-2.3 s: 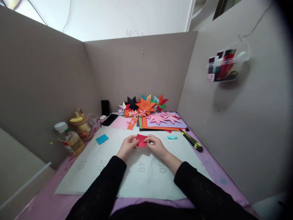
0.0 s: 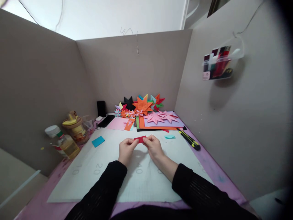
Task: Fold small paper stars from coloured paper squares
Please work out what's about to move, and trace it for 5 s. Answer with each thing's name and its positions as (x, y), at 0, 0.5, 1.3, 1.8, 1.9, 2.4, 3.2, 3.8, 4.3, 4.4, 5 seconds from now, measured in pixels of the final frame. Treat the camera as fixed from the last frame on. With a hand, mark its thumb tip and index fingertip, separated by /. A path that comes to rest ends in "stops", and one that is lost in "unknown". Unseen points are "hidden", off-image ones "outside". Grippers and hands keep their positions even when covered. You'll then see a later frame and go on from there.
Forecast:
small red paper square: (140, 139) (140, 140) (141, 141) (138, 143) (139, 142) (139, 141) (139, 141) (139, 140) (137, 142) (138, 144) (141, 150)
left hand: (138, 140)/(135, 145) (137, 140)/(134, 146) (141, 143)/(141, 142) (140, 144)/(139, 143) (139, 143)/(137, 140) (137, 141)/(133, 139) (137, 141)/(138, 141) (136, 142)/(136, 135) (135, 140)/(137, 143) (137, 142)/(138, 145) (140, 144)/(141, 148)
right hand: (144, 138)/(148, 141) (145, 137)/(147, 141) (143, 140)/(144, 141) (143, 141)/(143, 144) (144, 140)/(145, 143) (144, 139)/(144, 142) (146, 139)/(145, 141) (148, 144)/(142, 142) (143, 146)/(140, 141) (143, 142)/(141, 138) (142, 143)/(143, 146)

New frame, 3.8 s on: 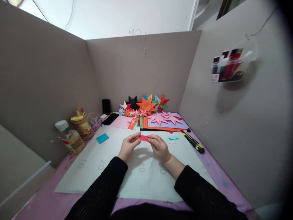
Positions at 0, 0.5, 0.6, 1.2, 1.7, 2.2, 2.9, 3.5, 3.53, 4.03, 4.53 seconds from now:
small red paper square: (144, 138) (141, 140) (143, 143) (145, 148) (145, 150) (144, 152) (133, 137) (136, 139) (136, 140) (144, 144) (143, 144)
left hand: (141, 140)/(140, 133) (140, 138)/(141, 142) (141, 140)/(142, 143) (144, 142)/(145, 147) (143, 143)/(143, 147) (143, 142)/(143, 145) (129, 130)/(129, 134) (133, 132)/(133, 136) (134, 132)/(133, 137) (142, 144)/(143, 145) (141, 140)/(144, 142)
right hand: (152, 143)/(146, 140) (147, 144)/(144, 139) (147, 140)/(146, 136) (146, 142)/(147, 145) (146, 143)/(147, 146) (144, 145)/(146, 148) (143, 143)/(143, 146) (143, 143)/(142, 145) (143, 143)/(142, 145) (143, 146)/(142, 147) (143, 147)/(142, 151)

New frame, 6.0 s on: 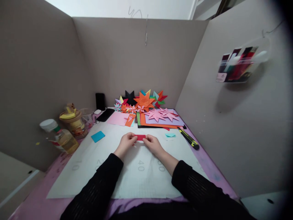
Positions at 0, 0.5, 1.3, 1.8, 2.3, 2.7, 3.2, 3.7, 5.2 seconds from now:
small red paper square: (141, 137) (140, 139) (143, 142) (142, 141) (143, 142) (143, 140) (144, 141) (143, 140) (144, 145)
left hand: (138, 137)/(136, 138) (140, 137)/(139, 139) (143, 141)/(142, 139) (143, 140)/(141, 140) (143, 141)/(141, 142) (142, 141)/(141, 138) (141, 139)/(142, 140) (142, 141)/(143, 139) (143, 140)/(142, 142)

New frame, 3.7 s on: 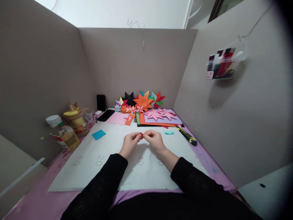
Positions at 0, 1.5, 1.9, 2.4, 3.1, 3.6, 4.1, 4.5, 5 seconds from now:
small red paper square: (142, 135) (143, 139) (142, 144) (141, 142) (142, 139) (145, 137) (139, 135) (140, 130) (142, 137)
left hand: (141, 135)/(143, 134) (142, 134)/(142, 137) (143, 137)/(142, 141) (140, 134)/(141, 140) (142, 137)/(141, 143) (142, 139)/(143, 143) (133, 131)/(134, 134) (139, 132)/(140, 135) (140, 136)/(140, 139)

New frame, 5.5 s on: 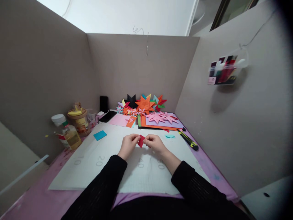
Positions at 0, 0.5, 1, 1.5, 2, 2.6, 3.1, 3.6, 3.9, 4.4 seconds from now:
small red paper square: (141, 141) (142, 141) (143, 142) (143, 146) (145, 144) (144, 143) (140, 142) (142, 145) (142, 146) (132, 136)
left hand: (140, 137)/(141, 139) (141, 138)/(142, 139) (141, 138)/(142, 141) (142, 139)/(143, 143) (144, 140)/(145, 138) (141, 137)/(141, 140) (138, 135)/(138, 139) (139, 137)/(140, 140) (140, 138)/(140, 142) (130, 131)/(130, 134)

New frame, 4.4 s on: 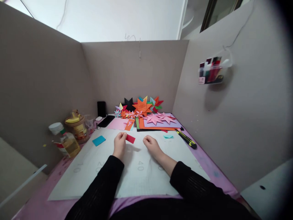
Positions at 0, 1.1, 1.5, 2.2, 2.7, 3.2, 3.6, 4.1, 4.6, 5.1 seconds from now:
small red paper square: (130, 139) (141, 141) (140, 143) (136, 138) (129, 139) (132, 145) stops
left hand: (128, 134)/(128, 137) (142, 143)/(143, 141) (141, 141)/(140, 139) (136, 141)/(137, 138) (130, 143)/(130, 140) (128, 149)/(134, 149) (128, 154)/(136, 153) (128, 152)/(135, 151) (127, 153)/(135, 152) (130, 154)/(134, 154)
right hand: (143, 140)/(144, 143) (144, 137)/(148, 144) (142, 140)/(145, 142) (142, 144)/(138, 142) (134, 143)/(131, 144) (135, 148)/(134, 150) (136, 147)/(135, 148) (135, 146)/(131, 147) (137, 148)/(136, 149) (136, 145)/(136, 146)

